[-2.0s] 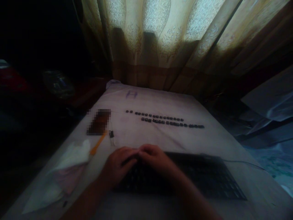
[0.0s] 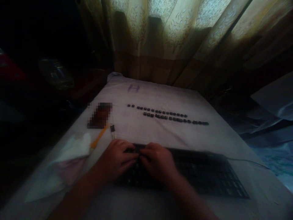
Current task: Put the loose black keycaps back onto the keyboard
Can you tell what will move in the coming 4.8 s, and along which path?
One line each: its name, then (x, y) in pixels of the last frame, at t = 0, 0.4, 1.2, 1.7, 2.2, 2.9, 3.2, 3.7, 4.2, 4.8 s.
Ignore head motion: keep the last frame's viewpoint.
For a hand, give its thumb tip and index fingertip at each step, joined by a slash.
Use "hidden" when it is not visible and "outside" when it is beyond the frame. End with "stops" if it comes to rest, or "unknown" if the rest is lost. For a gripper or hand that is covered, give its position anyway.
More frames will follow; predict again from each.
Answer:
left hand: (134, 159)/(139, 157) (135, 160)/(140, 157) (134, 156)/(138, 154) (133, 156)/(137, 154) (135, 159)/(140, 157) (136, 159)/(141, 157) (135, 159)/(141, 157) (135, 158)/(140, 157) (133, 154)/(138, 149) (128, 148)/(130, 150)
right hand: (142, 156)/(139, 155) (142, 156)/(138, 153) (144, 157)/(140, 153) (142, 156)/(139, 153) (143, 156)/(139, 153) (146, 157)/(139, 153) (146, 158)/(139, 155) (146, 159)/(139, 156) (171, 145)/(171, 150) (159, 136)/(158, 138)

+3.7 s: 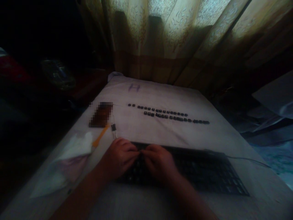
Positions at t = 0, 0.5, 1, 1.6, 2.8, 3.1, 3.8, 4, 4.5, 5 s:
black keycap: (146, 113) (146, 113) (146, 113) (145, 112) (139, 120) (138, 120) (143, 148) (142, 154) stops
left hand: (136, 156)/(140, 155) (134, 152)/(139, 147) (129, 146)/(131, 148) (117, 138)/(120, 140) (119, 139)/(121, 143) (120, 139)/(122, 142) (128, 145)/(129, 147) (134, 153)/(136, 154) (137, 160)/(140, 158) (137, 161)/(140, 158)
right hand: (147, 157)/(139, 154) (172, 144)/(171, 149) (159, 135)/(158, 136) (146, 116)/(145, 113) (139, 120)/(138, 120) (139, 121)/(138, 121) (145, 150)/(144, 149) (145, 156)/(143, 154) (144, 155)/(142, 154) (144, 156)/(142, 157)

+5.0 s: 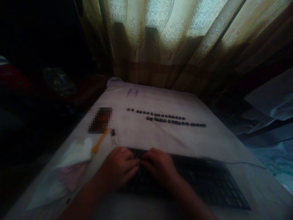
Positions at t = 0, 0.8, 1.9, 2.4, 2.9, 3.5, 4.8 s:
left hand: (137, 167)/(140, 164) (137, 167)/(141, 165) (137, 165)/(141, 164) (138, 165)/(139, 167) (138, 164)/(141, 166) (129, 151)/(131, 153) (122, 147)/(125, 148)
right hand: (144, 162)/(142, 163) (144, 161)/(144, 164) (148, 163)/(142, 161) (148, 165)/(141, 163) (150, 165)/(143, 163) (168, 152)/(166, 156) (148, 121)/(147, 118)

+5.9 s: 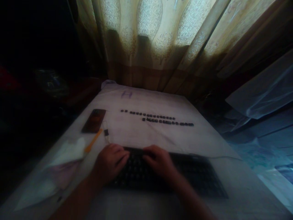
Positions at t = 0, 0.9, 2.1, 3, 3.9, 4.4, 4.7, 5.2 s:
black keycap: (143, 153) (137, 157) (138, 156) hidden hidden hidden hidden hidden
black keycap: (144, 120) (144, 120) (144, 120) (144, 120) (144, 120) (146, 129) (147, 136) (149, 159)
left hand: (126, 155)/(128, 154) (132, 165)/(137, 161) (133, 165)/(137, 161) (120, 150)/(124, 146) (142, 121)/(141, 116) unknown
right hand: (145, 157)/(142, 152) (140, 160)/(135, 157) (143, 157)/(138, 157) (172, 148)/(172, 155) (182, 145)/(177, 149) (180, 146)/(177, 151) (177, 149)/(170, 144) (154, 164)/(146, 159)

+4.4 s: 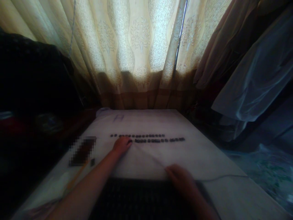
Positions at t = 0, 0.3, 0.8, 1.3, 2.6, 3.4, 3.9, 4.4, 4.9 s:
black keycap: (131, 153) (131, 161) (126, 191) (130, 187) (123, 189) stops
right hand: (168, 169)/(166, 175) (160, 173)/(154, 169) (131, 196)/(125, 190) (133, 192)/(130, 188) (128, 193)/(123, 191) (129, 191)/(124, 189) (129, 191)/(124, 190) (129, 189)/(125, 191) (130, 194)/(124, 191)

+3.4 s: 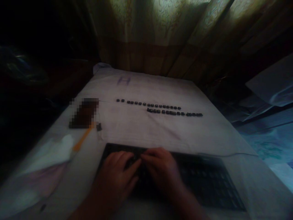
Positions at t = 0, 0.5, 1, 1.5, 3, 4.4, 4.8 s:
black keycap: (149, 110) (149, 110) (149, 110) (149, 110) (149, 110) (151, 128) (151, 153)
left hand: (132, 171)/(140, 161) (134, 173)/(141, 162) (136, 173)/(143, 164) (137, 172)/(143, 164) (110, 150)/(114, 144) (111, 151)/(116, 146) (128, 171)/(136, 164)
right hand: (146, 159)/(139, 157) (145, 158)/(139, 157) (146, 158)/(141, 158) (147, 162)/(140, 159) (155, 114)/(151, 112) (152, 132)/(149, 130) (154, 157)/(150, 153)

